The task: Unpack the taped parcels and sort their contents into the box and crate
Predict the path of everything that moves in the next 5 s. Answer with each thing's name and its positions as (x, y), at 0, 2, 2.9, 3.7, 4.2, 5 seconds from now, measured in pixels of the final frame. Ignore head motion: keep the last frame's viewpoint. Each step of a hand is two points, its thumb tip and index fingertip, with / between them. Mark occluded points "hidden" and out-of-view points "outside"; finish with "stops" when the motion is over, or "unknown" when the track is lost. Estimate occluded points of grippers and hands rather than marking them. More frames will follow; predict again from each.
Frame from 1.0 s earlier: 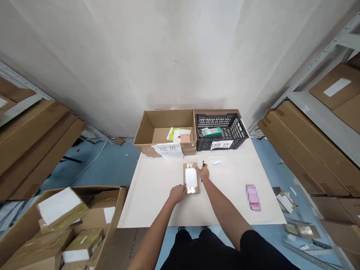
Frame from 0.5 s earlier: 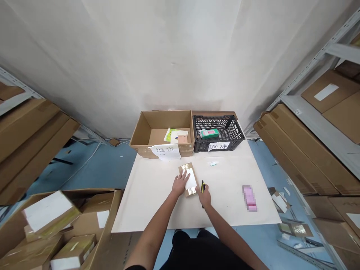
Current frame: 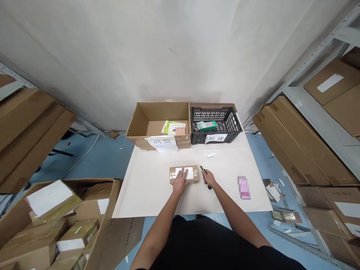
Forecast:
small brown cardboard parcel: (184, 175) (190, 177) (175, 174) (175, 174) (181, 176) (181, 173)
black and yellow utility knife: (205, 177) (201, 177) (184, 184) (174, 167) (189, 192) (203, 180)
left hand: (188, 182)/(188, 171) (183, 183)/(183, 177) (172, 179)/(169, 166) (175, 179)/(172, 167) (178, 182)/(175, 168) (184, 180)/(185, 170)
right hand: (202, 169)/(202, 174) (200, 169)/(200, 172) (181, 176)/(182, 179) (169, 170)/(173, 167) (189, 198)/(189, 196) (203, 172)/(203, 173)

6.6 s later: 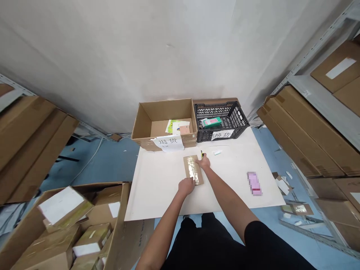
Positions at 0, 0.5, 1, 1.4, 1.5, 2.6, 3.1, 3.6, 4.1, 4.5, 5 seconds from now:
small brown cardboard parcel: (193, 170) (193, 172) (192, 172) (192, 172) (192, 171) (194, 177) (196, 178) (195, 178) (197, 176) (198, 178) (198, 174)
black and yellow utility knife: (202, 156) (211, 164) (215, 174) (215, 176) (215, 176) (226, 175) stops
left hand: (192, 180)/(191, 180) (194, 182)/(194, 169) (193, 178)/(194, 170) (192, 178)/(194, 170) (192, 178)/(194, 170) (193, 180)/(185, 174) (189, 174)/(189, 179) (186, 175)/(187, 177) (192, 185)/(195, 185) (198, 196)/(196, 193) (198, 191)/(200, 189)
right hand: (195, 161)/(202, 156) (202, 169)/(210, 165) (210, 167)/(212, 173) (207, 169)/(210, 174) (208, 170)/(211, 175) (198, 176)/(205, 170) (200, 171)/(206, 163) (199, 177)/(202, 167) (205, 179)/(204, 174) (204, 170)/(200, 159) (203, 168)/(201, 157)

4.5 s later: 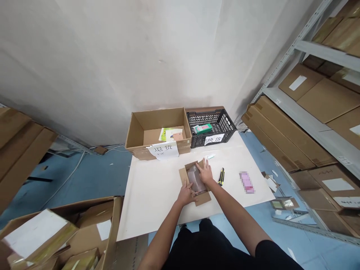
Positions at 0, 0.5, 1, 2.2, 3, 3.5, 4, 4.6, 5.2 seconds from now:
small brown cardboard parcel: (195, 182) (195, 179) (182, 182) (165, 184) (153, 185) stops
clear plastic wrap: (195, 179) (195, 179) (182, 181) (184, 174) (189, 177) (207, 173) stops
small orange printed packet: hidden hidden hidden (181, 180) (189, 184) (189, 179) (193, 176) (197, 153) (195, 150)
left hand: (197, 201)/(195, 198) (197, 196)/(198, 194) (183, 201)/(186, 197) (158, 201)/(160, 203) (177, 199)/(184, 192) (187, 185)/(188, 184) (193, 180)/(192, 178) (209, 163)/(205, 156) (202, 159)/(197, 152)
right hand: (201, 174)/(196, 163) (199, 172)/(196, 162) (184, 189)/(179, 177) (187, 171)/(183, 172) (194, 189)/(190, 178) (202, 191)/(198, 179) (200, 182)/(200, 174) (214, 164)/(210, 158) (212, 161)/(208, 155)

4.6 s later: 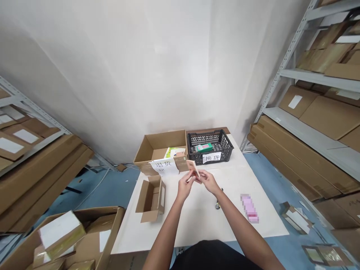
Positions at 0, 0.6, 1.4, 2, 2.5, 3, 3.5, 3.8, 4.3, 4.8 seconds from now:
small brown cardboard parcel: (152, 198) (152, 198) (152, 198) (152, 198) (152, 198) (157, 199) (168, 202) (175, 196) (218, 192) (310, 247)
clear plastic wrap: (203, 191) (203, 191) (203, 191) (203, 191) (197, 198) (168, 187) (151, 196) (161, 192) (219, 194) outside
small orange printed packet: (193, 170) (190, 166) (184, 157) (180, 153) stops
left hand: (193, 176)/(192, 170) (186, 171)/(184, 166) unknown
right hand: (197, 177)/(196, 171) (193, 173)/(192, 168) (179, 143)/(182, 142) (203, 187)/(203, 182) (201, 203)/(201, 202) (171, 189)/(173, 187) (151, 211)/(151, 210) (165, 213)/(163, 200) (229, 221)/(226, 219) outside

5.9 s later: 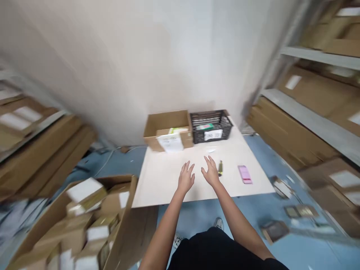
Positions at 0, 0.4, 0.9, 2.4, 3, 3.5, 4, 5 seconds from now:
black and yellow utility knife: (220, 168) (220, 168) (220, 168) (220, 168) (220, 168) (219, 165) (219, 169) (195, 166)
yellow-taped parcel with large white label: (87, 194) (87, 194) (89, 195) (170, 170) (188, 173) (187, 173) (189, 172) (194, 170)
left hand: (192, 173)/(194, 164) (112, 217)/(106, 207) (79, 223)/(67, 218) (162, 188)/(158, 175) (186, 185)/(188, 174) (185, 175)/(185, 160) unknown
right hand: (203, 168)/(203, 157) (122, 200)/(114, 191) (95, 201)/(88, 192) (173, 184)/(172, 173) (198, 183)/(197, 173) (219, 170)/(216, 162) (218, 167)/(221, 167) (193, 174)/(195, 167)

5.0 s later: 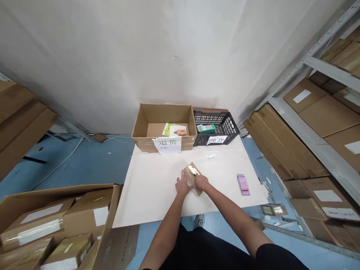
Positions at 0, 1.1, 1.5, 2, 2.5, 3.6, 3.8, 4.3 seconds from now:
black and yellow utility knife: (194, 174) (211, 171) (208, 173) (208, 173) (210, 177) (205, 172) (207, 165) (211, 169)
left hand: (193, 186)/(186, 171) (197, 182)/(195, 175) (196, 183)/(196, 173) (196, 183)/(195, 174) (197, 183)/(196, 174) (192, 187)/(192, 182) (189, 185)/(195, 178) (197, 189)/(195, 179)
right hand: (195, 187)/(196, 177) (214, 171)/(214, 168) (211, 176)/(209, 172) (211, 177)/(210, 174) (213, 182)/(211, 178) (199, 174)/(206, 169) (204, 170)/(210, 164) (211, 173)/(215, 167)

